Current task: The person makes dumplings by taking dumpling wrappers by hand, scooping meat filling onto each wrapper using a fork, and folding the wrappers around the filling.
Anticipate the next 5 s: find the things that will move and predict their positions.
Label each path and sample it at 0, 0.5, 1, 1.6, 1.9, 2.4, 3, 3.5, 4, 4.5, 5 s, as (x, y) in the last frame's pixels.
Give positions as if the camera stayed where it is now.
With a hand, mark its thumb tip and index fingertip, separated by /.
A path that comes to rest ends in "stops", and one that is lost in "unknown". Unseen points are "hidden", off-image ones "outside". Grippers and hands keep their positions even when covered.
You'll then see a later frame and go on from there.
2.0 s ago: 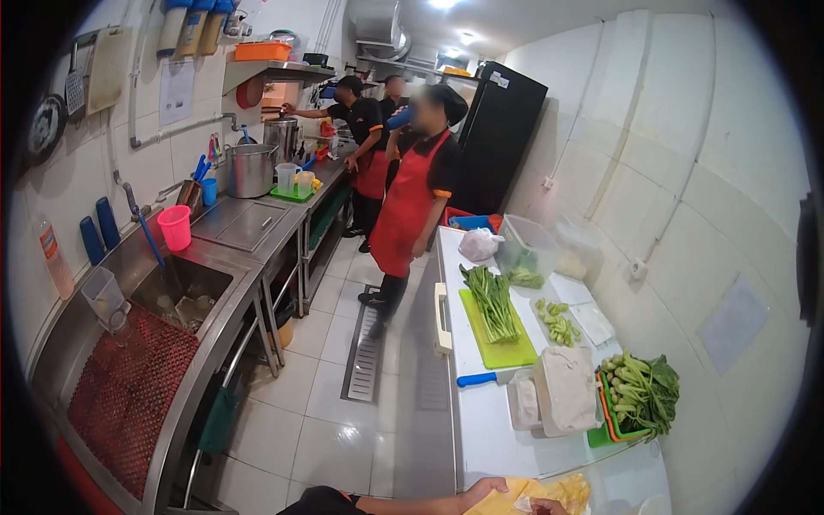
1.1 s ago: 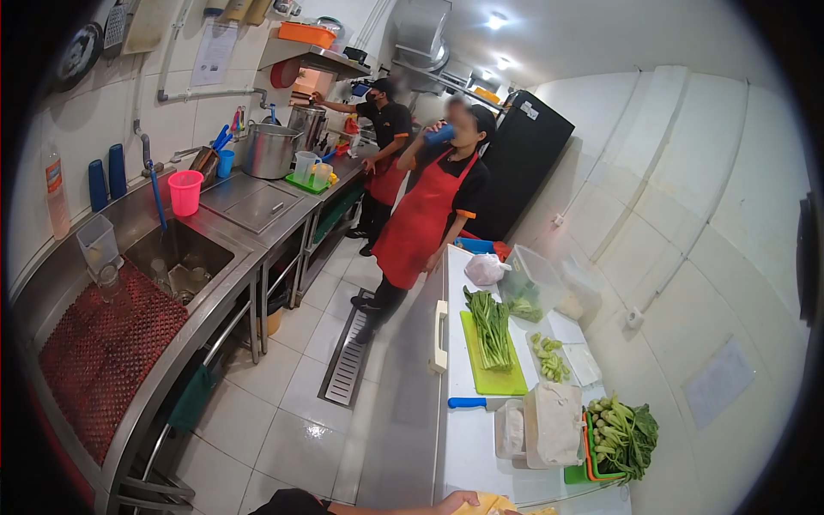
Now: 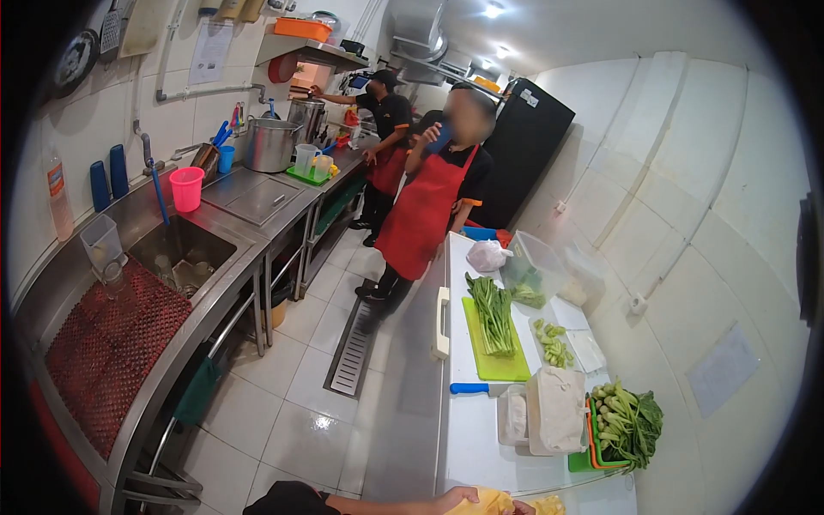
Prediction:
right hand: (509, 508)/(513, 506) outside outside outside outside outside outside/(502, 514) outside outside outside outside

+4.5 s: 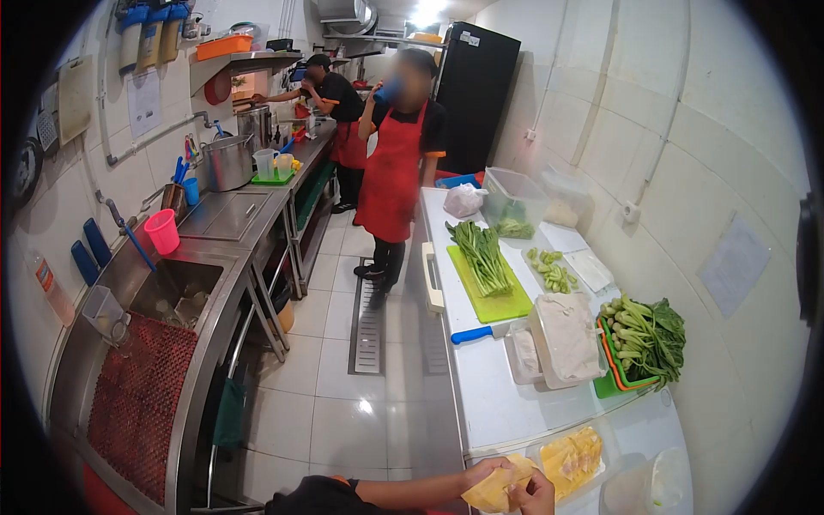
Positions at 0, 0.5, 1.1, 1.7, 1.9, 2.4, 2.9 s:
stack of yellow dumpling wrappers: (492, 489) (490, 485) (483, 435) (451, 416) (448, 415) (441, 416) (452, 424)
yellow dumpling wrapper: (520, 469) (519, 469) (483, 489) (546, 472) (548, 467) (558, 458) (562, 453)
left hand: (510, 465)/(525, 475) (506, 454)/(523, 466) (466, 416)/(492, 415) (432, 398)/(451, 395) (431, 397)/(451, 392) (422, 399)/(443, 393) (437, 408)/(466, 402)
right hand: (518, 480)/(515, 481) (512, 481)/(509, 477) (506, 502)/(504, 490) (559, 474)/(565, 460) (558, 468)/(564, 456) (561, 465)/(563, 451) (552, 470)/(551, 458)

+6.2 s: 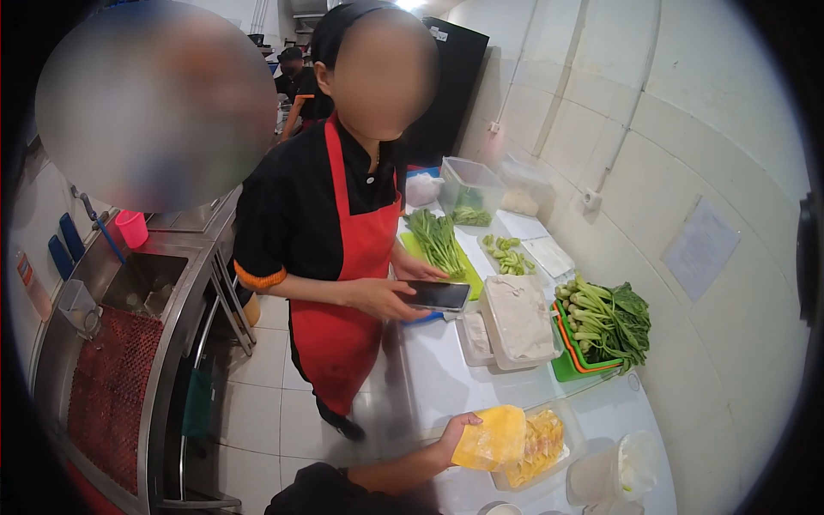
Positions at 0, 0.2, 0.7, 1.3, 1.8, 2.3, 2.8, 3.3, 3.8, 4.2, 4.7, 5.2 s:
stack of yellow dumpling wrappers: hidden (494, 437) (504, 446) (516, 454) (516, 453) (519, 453) (524, 456) (552, 492) (543, 499) (534, 504) (549, 501) (539, 493)
metal fork: hidden hidden outside outside outside outside outside outside outside outside outside (568, 485)
yellow dumpling wrapper: hidden hidden hidden hidden hidden hidden hidden (545, 497) (536, 505) (529, 510) (540, 506) (536, 498)

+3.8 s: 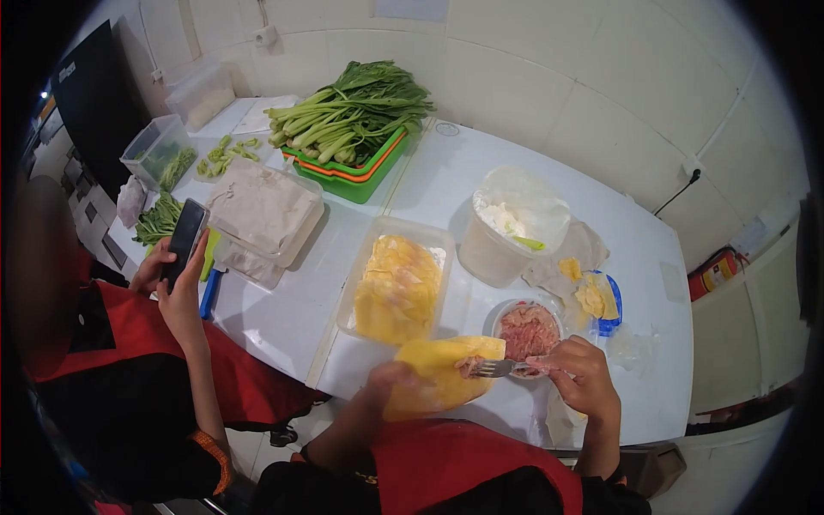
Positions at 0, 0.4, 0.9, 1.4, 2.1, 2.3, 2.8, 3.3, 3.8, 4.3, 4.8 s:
stack of yellow dumpling wrappers: (439, 373) (444, 373) (449, 369) (433, 364) (415, 362) (400, 345) (301, 330) (278, 336) (302, 330) (362, 330) (387, 330)
metal fork: (507, 368) (574, 348) (531, 333) (457, 321) (436, 318) (436, 374) (368, 257) (366, 215) (389, 226) (557, 326) (557, 351)
yellow dumpling wrapper: (449, 367) (456, 367) (457, 360) (446, 355) (429, 355) (415, 352) (364, 297) (380, 258) (396, 262) (404, 262) (404, 262)
left hand: (414, 377)/(469, 352) (412, 368)/(458, 350) (433, 365)/(475, 320) (435, 361)/(471, 328) (400, 352)/(428, 334) (369, 336)/(402, 311) (267, 335)/(280, 296) (254, 345)/(263, 302) (272, 337)/(289, 297) (323, 328)/(351, 310) (346, 322)/(379, 305)
right hand: (552, 370)/(532, 361) (575, 364)/(566, 354) (505, 352)/(501, 357) (457, 366)/(473, 353) (444, 363)/(449, 347) (440, 376)/(428, 362) (380, 285)/(387, 275) (386, 238)/(394, 230) (407, 241)/(416, 233) (558, 330)/(562, 325) (554, 364)/(566, 347)

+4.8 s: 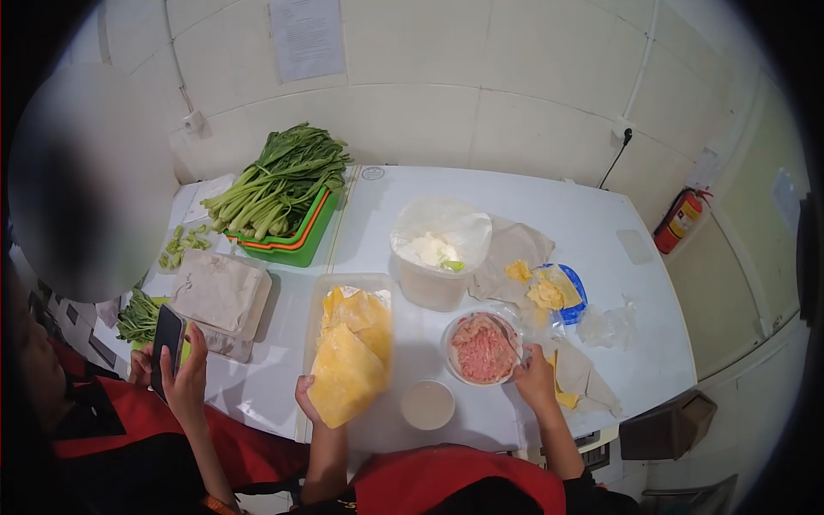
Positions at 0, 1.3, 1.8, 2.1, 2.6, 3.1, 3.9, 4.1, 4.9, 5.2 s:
stack of yellow dumpling wrappers: (345, 376) (329, 377) (326, 377) (329, 378) (352, 378) (375, 390) (381, 394) (383, 396) (367, 400) (369, 397)
metal fork: (518, 354) (493, 380) (495, 380) (498, 375) (506, 369) (442, 368) (496, 331) (437, 318) (384, 351) (385, 350)
yellow dumpling wrapper: hidden hidden hidden hidden (355, 375) (385, 384) (392, 388) (397, 388) (383, 385) (379, 384)
left hand: (307, 377)/(332, 356) (294, 381)/(312, 363) (293, 381)/(310, 364) (296, 380)/(313, 363) (322, 378)/(344, 354) (348, 400)/(389, 355) (351, 386)/(392, 349) (356, 390)/(395, 349) (350, 397)/(376, 355) (355, 395)/(377, 355)
right hand: (518, 368)/(526, 348) (515, 402)/(504, 385) (523, 400)/(506, 387) (525, 393)/(512, 378) (530, 383)/(513, 370) (481, 379)/(464, 367) (474, 358)/(473, 361) (433, 359)/(426, 364) (392, 388)/(398, 371) (390, 385)/(398, 374)

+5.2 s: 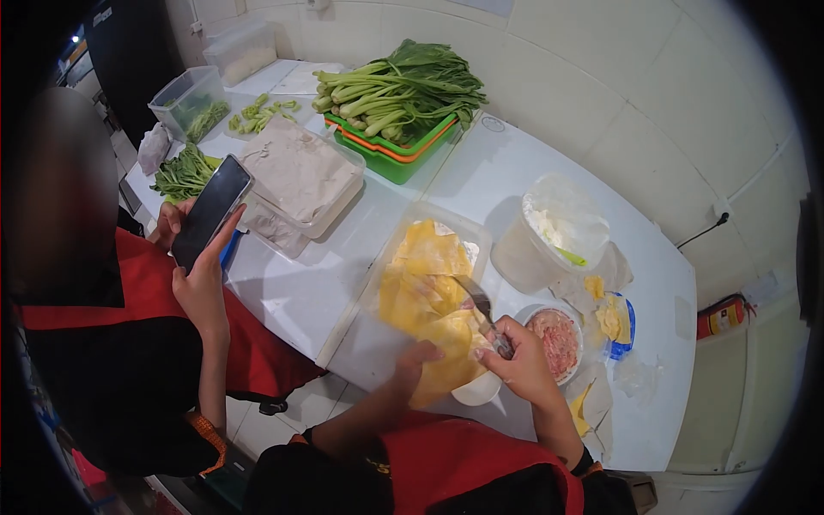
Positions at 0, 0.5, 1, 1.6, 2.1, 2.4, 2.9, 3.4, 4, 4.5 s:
stack of yellow dumpling wrappers: (445, 358) (406, 353) (312, 317) (362, 323) (421, 332) (424, 332) (423, 328) (426, 330) (434, 337) (442, 341)
metal fork: (487, 315) (443, 337) (414, 219) (485, 254) (550, 374) (556, 381) (559, 366) (564, 376) (567, 380) (556, 378)
yellow dumpling wrapper: (457, 346) (421, 340) (416, 259) (435, 260) stops
left hand: (437, 353)/(467, 315) (380, 333)/(421, 309) (278, 319)/(296, 277) (326, 315)/(354, 298) (391, 310)/(426, 299) (395, 314)/(425, 298) (388, 310)/(427, 297) (393, 311)/(427, 299) (402, 322)/(434, 305) (410, 329)/(444, 311)
right hand: (476, 354)/(488, 346) (435, 362)/(436, 347) (427, 250)/(435, 240) (501, 281)/(498, 274) (558, 403)/(555, 387) (567, 407)/(564, 388) (573, 396)/(567, 378) (580, 393)/(571, 381) (587, 399)/(577, 386) (576, 397)/(567, 389)

